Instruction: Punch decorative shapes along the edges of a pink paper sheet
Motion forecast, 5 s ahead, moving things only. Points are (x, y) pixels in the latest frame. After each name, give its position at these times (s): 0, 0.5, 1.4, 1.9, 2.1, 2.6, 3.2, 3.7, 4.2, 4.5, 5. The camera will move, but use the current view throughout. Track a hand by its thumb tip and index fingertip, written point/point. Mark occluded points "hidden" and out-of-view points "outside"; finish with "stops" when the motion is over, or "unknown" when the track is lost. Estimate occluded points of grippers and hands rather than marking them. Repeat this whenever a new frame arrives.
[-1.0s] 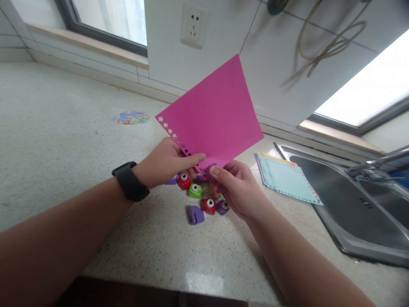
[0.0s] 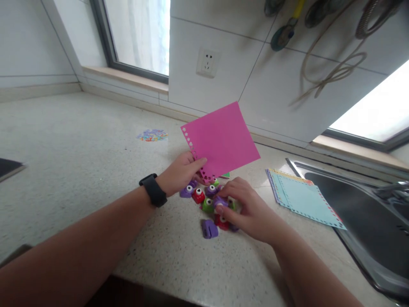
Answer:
pink paper sheet: (220, 140) (222, 142) (223, 145) (223, 147) (225, 150) (223, 145) (209, 131) (213, 134) (215, 140) (214, 138) (208, 137)
purple craft punch: (220, 204) (201, 221) (194, 228) stops
purple craft punch: (222, 192) (222, 192) (222, 192) (222, 192) (222, 192) (222, 192) (226, 191) (229, 191) (244, 171) (248, 169) (276, 167)
left hand: (214, 159)/(212, 166) (215, 160)/(216, 164) (214, 160)/(215, 165) (214, 164)/(216, 163) (215, 165)/(216, 168) (214, 169)/(209, 173) (205, 155)/(201, 164) (208, 159)/(204, 168) (213, 164)/(205, 172) (214, 164)/(204, 175) (210, 165)/(198, 181)
right hand: (216, 207)/(216, 204) (197, 234)/(191, 215) (228, 191)/(221, 187) (239, 174)/(236, 177) (244, 168)/(242, 180) (254, 166)/(248, 173) (223, 193)/(215, 189) (217, 191)/(218, 185) (248, 169)/(252, 169) (253, 169)/(255, 169) (262, 173)/(276, 163)

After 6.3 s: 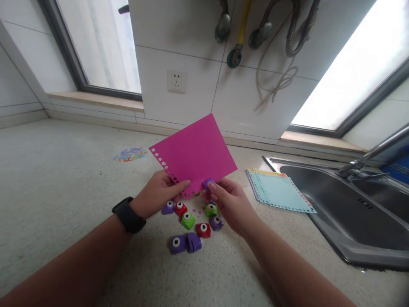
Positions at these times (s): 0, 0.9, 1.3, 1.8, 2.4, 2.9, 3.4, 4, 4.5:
purple craft punch: (208, 185) (199, 193) (199, 194) (198, 194) (199, 195) (199, 195) (200, 195) (198, 203) (197, 208)
left hand: (192, 182)/(187, 189) (193, 184)/(189, 190) (194, 183)/(190, 190) (195, 184)/(191, 189) (196, 185)/(192, 190) (196, 186)/(194, 190) (195, 185)/(191, 192) (188, 172)/(187, 176) (187, 172)/(189, 175)
right hand: (208, 184)/(203, 183) (197, 189)/(196, 191) (196, 190)/(196, 192) (196, 190)/(196, 193) (196, 190)/(196, 196) (195, 190)/(196, 197) (196, 191)/(196, 195) (194, 205)/(196, 205) (193, 210)/(192, 210)

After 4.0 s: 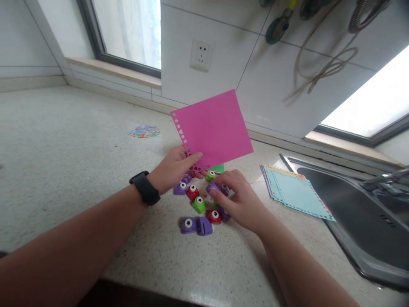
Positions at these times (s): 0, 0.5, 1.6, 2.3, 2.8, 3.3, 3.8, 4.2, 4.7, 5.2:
pink paper sheet: (213, 130) (216, 135) (211, 136) (205, 138) (210, 132) (200, 131) (199, 127) (201, 127) (210, 131) (217, 138)
purple craft punch: (213, 189) (210, 195) stops
red craft punch: hidden hidden (229, 181) (238, 170) (256, 163) (270, 165) (272, 171) (267, 172) (261, 171) (258, 166)
left hand: (211, 155)/(207, 160) (208, 155)/(207, 159) (201, 154)/(200, 158) (206, 158)/(202, 160) (207, 156)/(202, 159) (207, 155)/(202, 157) (207, 153)/(200, 153) (208, 154)/(202, 153) (207, 159)/(204, 162) (212, 161)/(202, 172)
right hand: (210, 191)/(212, 191) (207, 196)/(205, 196) (240, 173)/(234, 171) (238, 168)/(236, 171) (261, 162)/(260, 160) (264, 173)/(271, 162) (264, 181)/(272, 169) (260, 182)/(269, 169) (256, 178)/(258, 167) (260, 165)/(252, 165)

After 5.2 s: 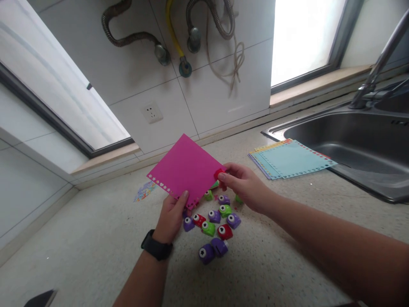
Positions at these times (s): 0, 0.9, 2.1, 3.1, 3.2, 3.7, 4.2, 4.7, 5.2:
pink paper sheet: (186, 170) (190, 173) (188, 174) (189, 173) (189, 172) (181, 172) (183, 174) (190, 177) (195, 179)
red craft punch: (220, 175) (209, 194) (207, 200) (207, 201) (208, 201) (219, 181) (223, 187) (226, 192) (226, 192)
left hand: (190, 190)/(192, 202) (196, 194)/(194, 212) (198, 196)/(198, 215) (199, 197)/(199, 216) (199, 198)/(199, 216) (191, 192)/(197, 199) (184, 190)/(188, 183) (183, 198)/(192, 182) (186, 202)/(193, 183)
right hand: (217, 175)/(217, 176) (205, 194)/(206, 198) (201, 199)/(205, 203) (201, 204)/(205, 205) (201, 204)/(205, 204) (213, 177)/(215, 184) (220, 186)/(227, 190) (226, 173)/(217, 172) (216, 177)/(217, 177)

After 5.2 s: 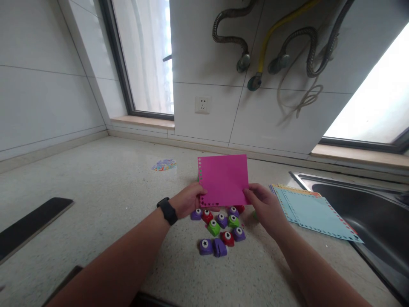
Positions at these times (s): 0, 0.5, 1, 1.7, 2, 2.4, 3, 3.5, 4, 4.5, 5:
pink paper sheet: (223, 181) (223, 180) (224, 179) (212, 173) (211, 171) (209, 167) (206, 167) (207, 170) (210, 171) (216, 174) (218, 176)
green craft punch: (234, 221) (234, 221) (234, 221) (234, 221) (234, 221) (250, 187) (269, 189) (267, 194) (253, 195) (239, 197) (233, 204)
left hand: (209, 195)/(218, 182) (204, 178)/(214, 180) (210, 186)/(214, 183) (212, 186)/(212, 186) (212, 184)/(213, 185) (212, 186)/(210, 182) (214, 187)/(210, 188) (217, 191)/(211, 190) (216, 193)/(213, 186) (218, 196)/(214, 185) (220, 196)/(221, 193)
right hand: (244, 189)/(242, 190) (244, 189)/(243, 190) (244, 189)/(243, 189) (236, 205)/(237, 208) (234, 226)/(229, 218) (249, 193)/(251, 186) (258, 201)/(269, 184) (256, 207)/(267, 191) (248, 199)/(246, 191) (238, 198)/(232, 196) (230, 201)/(228, 203)

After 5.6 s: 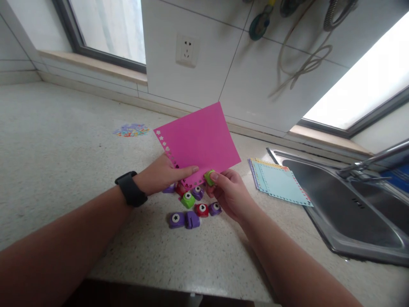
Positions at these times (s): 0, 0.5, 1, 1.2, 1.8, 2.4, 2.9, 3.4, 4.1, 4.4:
pink paper sheet: (197, 143) (198, 143) (198, 143) (198, 143) (200, 145) (190, 133) (191, 132) (183, 125) (143, 106) (142, 107)
green craft punch: (210, 177) (210, 178) (209, 178) (209, 178) (212, 180) (218, 178) (210, 194) (210, 195) hidden hidden
left hand: (202, 170)/(204, 156) (201, 168)/(206, 157) (202, 168)/(205, 154) (201, 169)/(205, 156) (203, 172)/(199, 174) (193, 156)/(196, 144) (185, 152)/(194, 148) (179, 145)/(186, 140) (152, 127)/(159, 124) (149, 126)/(157, 123)
right hand: (207, 173)/(208, 181) (207, 174)/(207, 182) (206, 174)/(206, 182) (206, 174)/(206, 182) (207, 176)/(209, 182) (217, 173)/(218, 184) (211, 195)/(212, 198) (212, 186)/(209, 188) (175, 180)/(167, 170) (160, 169)/(164, 160)

